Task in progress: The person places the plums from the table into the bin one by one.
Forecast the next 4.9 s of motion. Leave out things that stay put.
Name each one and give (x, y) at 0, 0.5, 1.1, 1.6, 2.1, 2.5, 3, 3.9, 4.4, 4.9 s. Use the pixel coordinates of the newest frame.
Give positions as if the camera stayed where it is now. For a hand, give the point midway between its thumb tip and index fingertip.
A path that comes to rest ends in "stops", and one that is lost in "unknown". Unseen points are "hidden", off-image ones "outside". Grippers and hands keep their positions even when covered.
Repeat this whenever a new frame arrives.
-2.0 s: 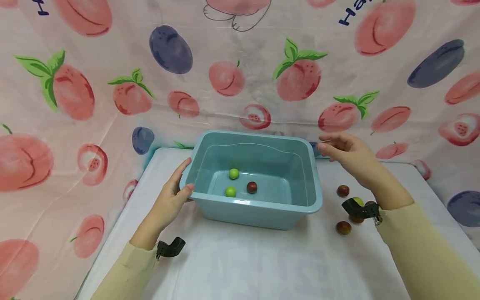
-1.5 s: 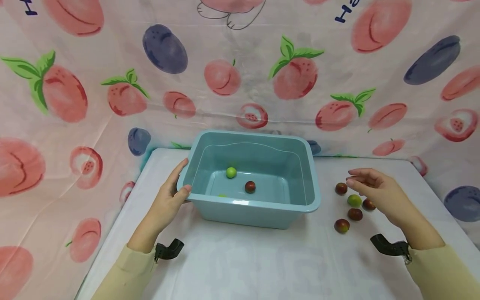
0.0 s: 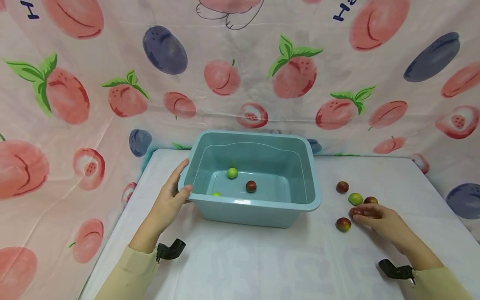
dark red plum: (355, 213) (356, 213) (355, 199) (351, 174) (326, 142) (298, 129) (275, 128) (250, 146) (248, 155) (247, 155)
right hand: (356, 212) (356, 212) (357, 198) (352, 175) (327, 143) (300, 130) (276, 128) (252, 148) (250, 155) (250, 155)

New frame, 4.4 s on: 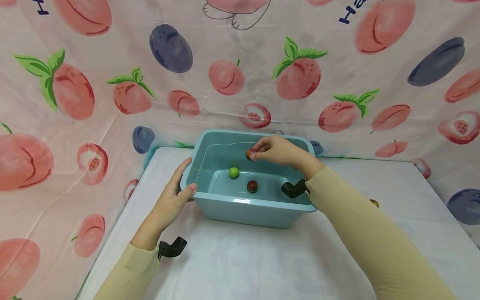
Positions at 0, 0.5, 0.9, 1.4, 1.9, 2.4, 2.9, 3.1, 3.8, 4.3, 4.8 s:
dark red plum: (251, 155) (250, 155) (212, 190) stops
dark red plum: (344, 226) (344, 226) (344, 226) (344, 226) (344, 226) (344, 226) (344, 226) (343, 226) (344, 225) (344, 224) (346, 213)
right hand: (253, 155) (253, 155) (259, 149) (294, 142) (333, 161) (343, 197) (343, 217) (341, 219) (341, 224) (341, 223) (344, 212)

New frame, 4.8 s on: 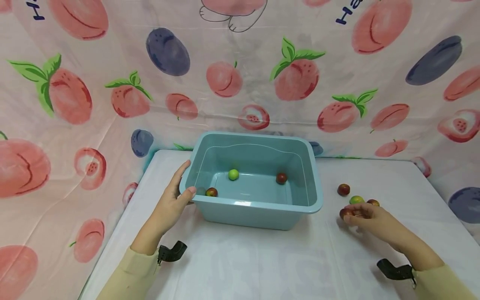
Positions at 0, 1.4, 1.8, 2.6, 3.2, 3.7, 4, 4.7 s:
dark red plum: (347, 214) (337, 157) (320, 150) (274, 139) (258, 156) (259, 165) (258, 165) (289, 193)
right hand: (344, 212) (337, 158) (319, 149) (273, 139) (258, 157) (258, 164) (258, 165) (266, 155)

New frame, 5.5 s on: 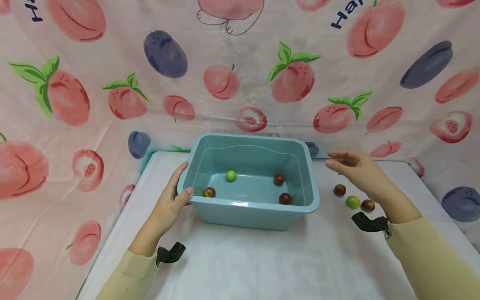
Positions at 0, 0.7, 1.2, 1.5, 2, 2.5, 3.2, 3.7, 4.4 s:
dark red plum: (367, 205) (367, 205) (367, 205) (367, 205) (367, 205) (368, 205) (371, 203) (373, 191) (352, 160)
right hand: (328, 159) (360, 181) (369, 192) (371, 196) (366, 202) (365, 203) (369, 201) (370, 190) (350, 160)

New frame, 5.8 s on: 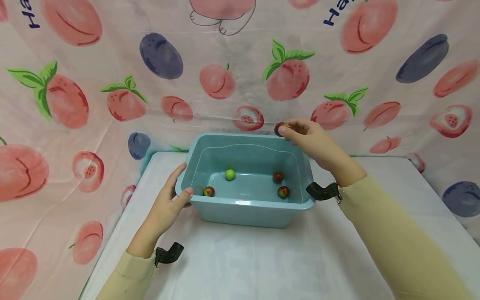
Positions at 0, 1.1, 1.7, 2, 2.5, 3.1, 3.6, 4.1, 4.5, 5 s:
dark red plum: (281, 129) (255, 164) (256, 163) (223, 180) stops
right hand: (281, 129) (262, 165) (261, 163) (265, 151) (297, 137) (332, 158) (347, 179) (352, 191) (350, 195) (350, 197)

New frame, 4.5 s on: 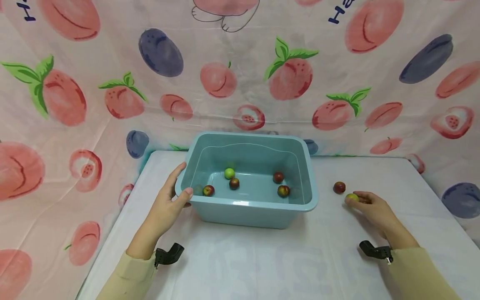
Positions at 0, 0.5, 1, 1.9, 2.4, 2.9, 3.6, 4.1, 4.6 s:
green plum: (352, 199) (352, 199) (353, 199) (353, 188) (348, 176) (337, 160) (315, 140) (291, 135) (274, 137)
right hand: (351, 196) (351, 197) (352, 198) (351, 187) (345, 175) (335, 159) (313, 141) (289, 137) (273, 139)

